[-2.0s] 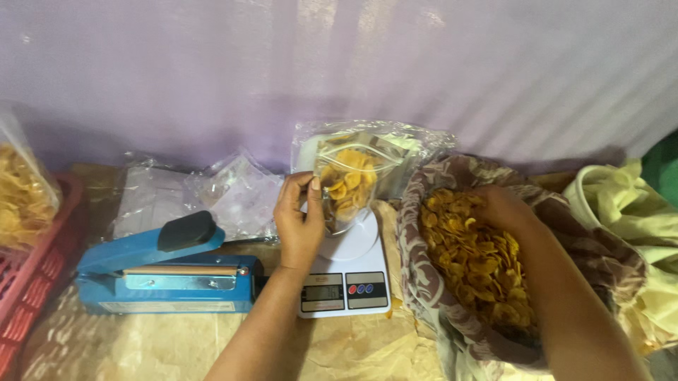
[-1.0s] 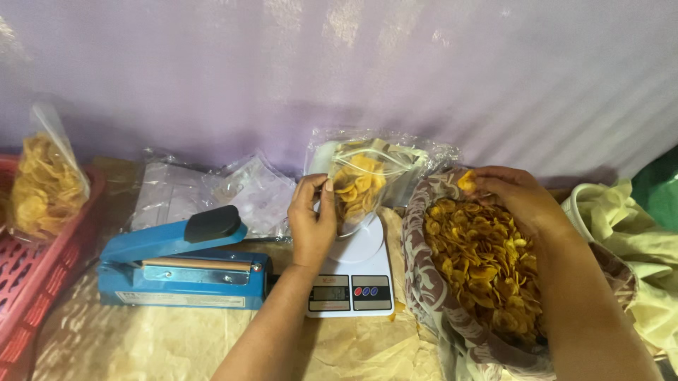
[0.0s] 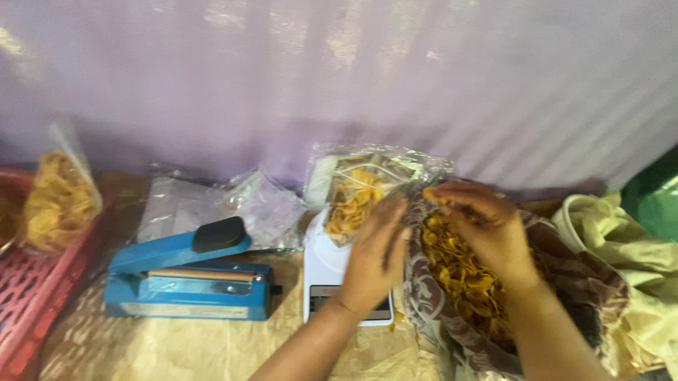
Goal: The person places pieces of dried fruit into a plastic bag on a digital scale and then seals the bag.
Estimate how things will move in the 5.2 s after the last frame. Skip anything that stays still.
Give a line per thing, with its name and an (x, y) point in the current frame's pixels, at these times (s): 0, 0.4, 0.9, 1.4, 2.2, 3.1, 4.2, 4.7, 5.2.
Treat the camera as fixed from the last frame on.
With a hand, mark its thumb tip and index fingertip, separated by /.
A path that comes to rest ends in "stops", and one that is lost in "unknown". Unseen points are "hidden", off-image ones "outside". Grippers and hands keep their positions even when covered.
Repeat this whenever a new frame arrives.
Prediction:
yellow banana chip: (430, 195) (442, 215) hidden hidden hidden hidden hidden (458, 225) (400, 154)
left hand: (406, 233)/(405, 201) (434, 217)/(436, 201) (445, 219)/(453, 210) (445, 227)/(452, 218) (443, 227)/(454, 226) (447, 229)/(457, 241) (449, 235)/(456, 229) (455, 227)/(461, 223) (335, 173)/(334, 150)
right hand: (443, 211)/(440, 194) (453, 235)/(454, 210) (458, 241)/(458, 213) (447, 246)/(454, 222) (457, 242)/(454, 223) (458, 248)/(458, 227) (457, 240)/(465, 225) (462, 234)/(465, 223) (410, 152)/(406, 141)

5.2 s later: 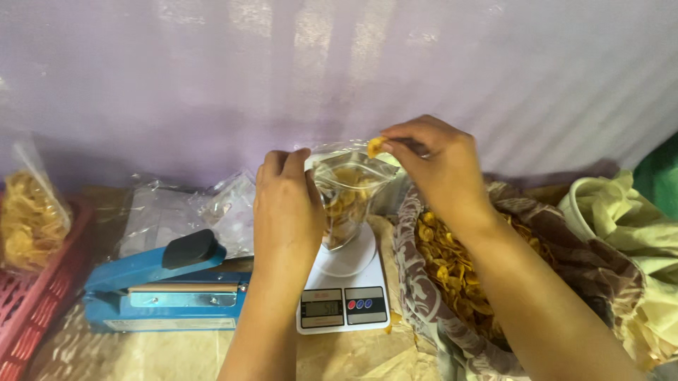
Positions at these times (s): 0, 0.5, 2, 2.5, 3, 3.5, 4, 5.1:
yellow banana chip: hidden hidden hidden (474, 203) (379, 148) hidden hidden hidden
left hand: (309, 173)/(307, 148) (312, 181)/(310, 175) (309, 180)/(309, 179) (305, 178)/(306, 176) (308, 183)/(308, 178) (312, 187)/(313, 183) stops
right hand: (386, 145)/(382, 133) (407, 153)/(401, 141) (482, 223)/(480, 217) (479, 204)/(468, 194) (382, 148)/(371, 141) (523, 203)/(516, 191) (509, 200)/(510, 195) (462, 224)/(466, 216)

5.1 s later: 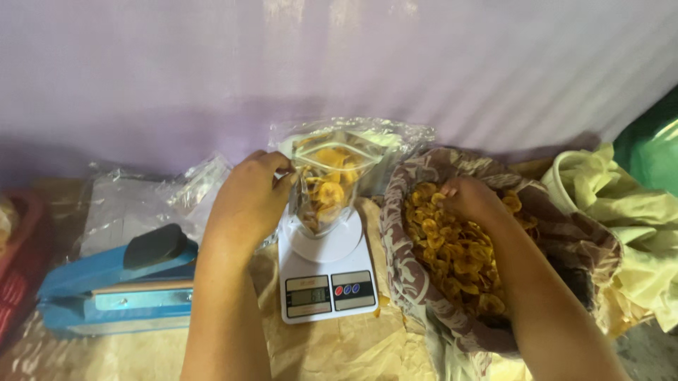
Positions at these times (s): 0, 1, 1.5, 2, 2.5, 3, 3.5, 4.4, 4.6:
yellow banana chip: hidden hidden hidden hidden (482, 212) (467, 219) (375, 126) hidden hidden
right hand: (443, 203)/(446, 195) (420, 151)/(414, 139) (462, 228)/(469, 221) (474, 251)/(467, 228) (497, 210)/(485, 207) (482, 223)/(478, 216) (395, 126)/(384, 113) (440, 257)/(445, 212) (456, 222)/(461, 194)

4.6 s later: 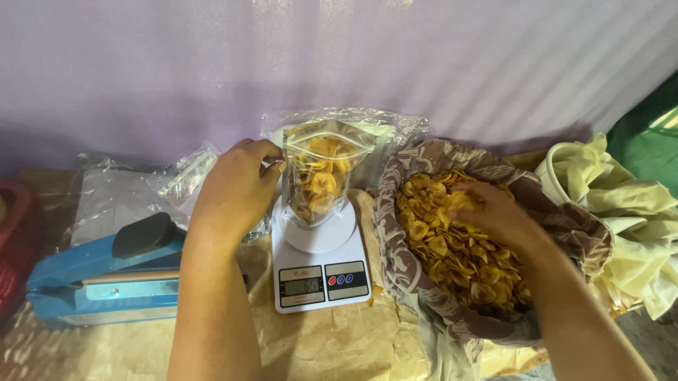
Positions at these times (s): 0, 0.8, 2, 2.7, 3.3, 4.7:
right hand: (450, 214)/(456, 187) (430, 235)/(426, 222) (362, 121)/(351, 110) (426, 209)/(432, 203) (365, 119)/(359, 111) (341, 106)/(342, 104)

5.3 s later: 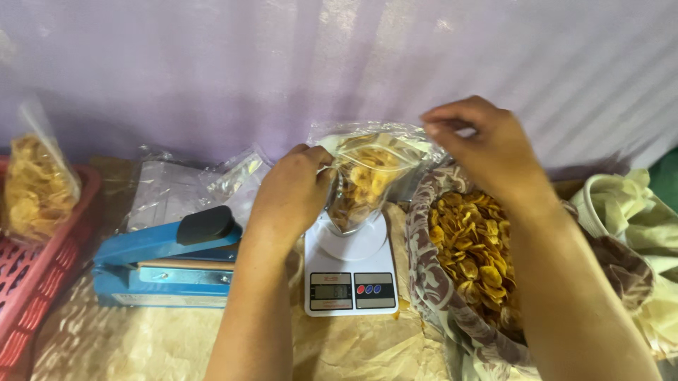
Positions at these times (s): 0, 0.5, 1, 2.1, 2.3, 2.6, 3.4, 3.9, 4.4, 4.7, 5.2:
yellow banana chip: hidden hidden hidden hidden hidden hidden hidden (469, 240) (438, 127) hidden hidden
right hand: (428, 131)/(425, 123) (479, 255)/(484, 229) (502, 265)/(499, 248) (375, 128)/(368, 119) (452, 158)/(453, 151) (455, 267)/(461, 232) (502, 238)/(486, 218) (473, 249)/(470, 233) (453, 129)/(448, 116) (422, 129)/(413, 119) (476, 243)/(480, 232)

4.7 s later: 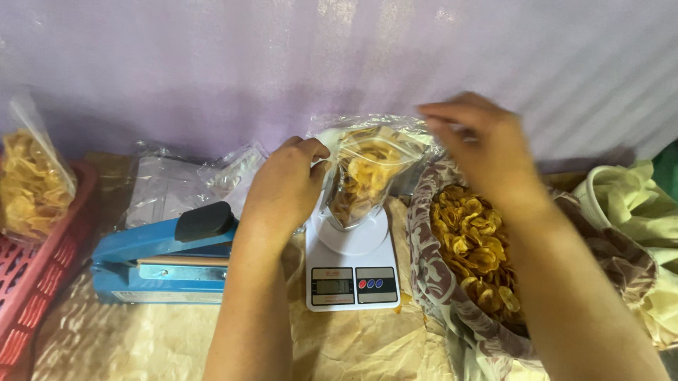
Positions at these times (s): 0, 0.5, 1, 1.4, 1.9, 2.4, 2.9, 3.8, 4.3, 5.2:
yellow banana chip: hidden hidden hidden hidden (482, 231) (429, 124) hidden hidden hidden hidden
right hand: (428, 125)/(419, 114) (479, 240)/(484, 230) (495, 227)/(486, 215) (494, 223)/(494, 207) (485, 229)/(481, 224) (431, 117)/(425, 108) (467, 228)/(466, 218) (466, 252)/(463, 237) (470, 244)/(468, 228) (403, 124)/(393, 107)

